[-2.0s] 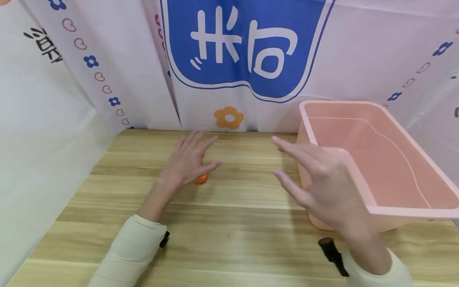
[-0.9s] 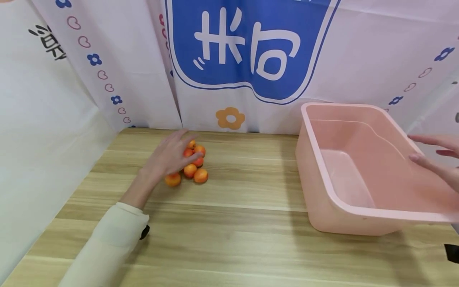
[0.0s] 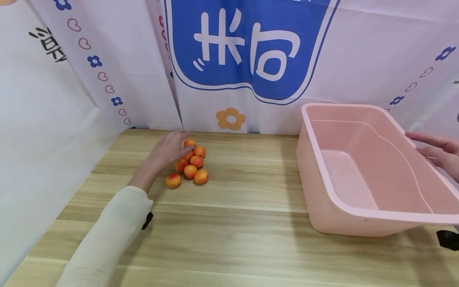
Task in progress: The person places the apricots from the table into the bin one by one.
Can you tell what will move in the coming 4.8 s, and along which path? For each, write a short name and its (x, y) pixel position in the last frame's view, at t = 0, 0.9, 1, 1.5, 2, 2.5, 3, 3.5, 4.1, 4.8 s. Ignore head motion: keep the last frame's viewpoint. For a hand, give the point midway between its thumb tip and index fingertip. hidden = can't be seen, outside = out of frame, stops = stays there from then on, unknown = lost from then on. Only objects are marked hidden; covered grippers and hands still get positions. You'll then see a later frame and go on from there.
yellow-orange apricot: (189, 144) (191, 145) (191, 145) (198, 138) (237, 127) (275, 127) (315, 126) (358, 132) (369, 146) (359, 157)
left hand: (188, 141) (187, 143) (186, 143) (194, 136) (231, 126) (269, 125) (310, 124) (353, 131) (364, 145) (357, 156)

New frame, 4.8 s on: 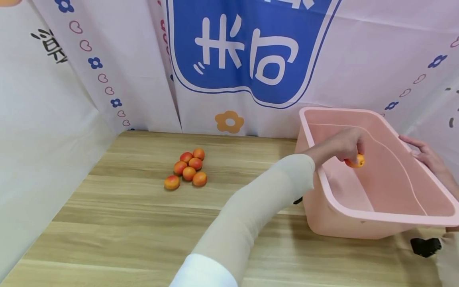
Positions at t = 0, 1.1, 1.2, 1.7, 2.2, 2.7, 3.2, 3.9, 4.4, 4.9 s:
yellow-orange apricot: (356, 160) (340, 177) stops
orange-red apricot: (171, 183) (171, 183) (171, 183) (171, 183) (171, 183) (171, 183) (171, 183) (173, 183) (179, 164) (200, 141)
left hand: (354, 159) (355, 159) (354, 160) (324, 147) (253, 139) (205, 144) (178, 163) (171, 181) (176, 163) (196, 141)

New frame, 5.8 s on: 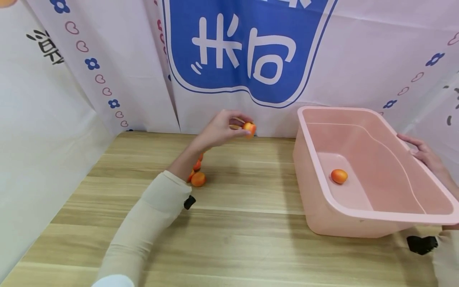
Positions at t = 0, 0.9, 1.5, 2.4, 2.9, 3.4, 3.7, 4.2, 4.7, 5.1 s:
orange-red apricot: (249, 129) (308, 125) (347, 137) (362, 153) (355, 158) (349, 162) (345, 164) (340, 179) stops
left hand: (245, 129) (306, 124) (347, 136) (364, 154) unknown

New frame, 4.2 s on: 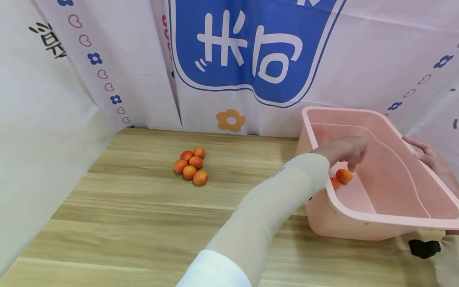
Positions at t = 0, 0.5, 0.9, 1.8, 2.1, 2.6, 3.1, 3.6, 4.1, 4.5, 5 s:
reddish apricot: (186, 156) (186, 156) (186, 156) (186, 156) (186, 156) (186, 156) (186, 156) (186, 156) (187, 155) (187, 152) (197, 141)
left hand: (352, 168) (356, 158) (359, 143) (272, 139) (248, 140) (208, 142) (191, 146) (184, 151) (184, 152) (184, 148) (193, 139)

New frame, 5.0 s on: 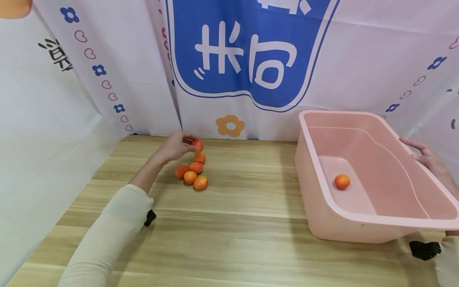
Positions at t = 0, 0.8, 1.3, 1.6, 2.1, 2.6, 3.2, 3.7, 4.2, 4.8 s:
reddish apricot: (196, 146) (224, 137) (249, 130) (270, 127) (299, 126) (323, 127) (352, 133) (366, 136) (373, 140) (366, 151)
left hand: (193, 144) (220, 136) (245, 129) (265, 125) (294, 123) (319, 124) (350, 131) (364, 134) (372, 137) (369, 150)

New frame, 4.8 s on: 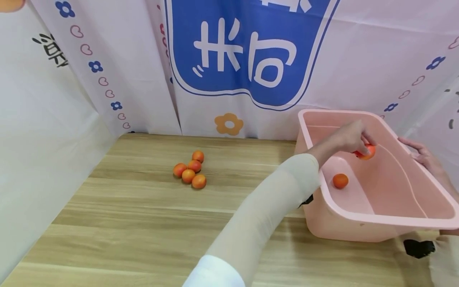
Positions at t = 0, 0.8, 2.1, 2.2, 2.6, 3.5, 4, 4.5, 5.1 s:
reddish apricot: (365, 151) (348, 157) (338, 157) stops
left hand: (368, 149) (351, 154) (304, 118) (294, 119) (267, 129) (205, 143) (196, 150) stops

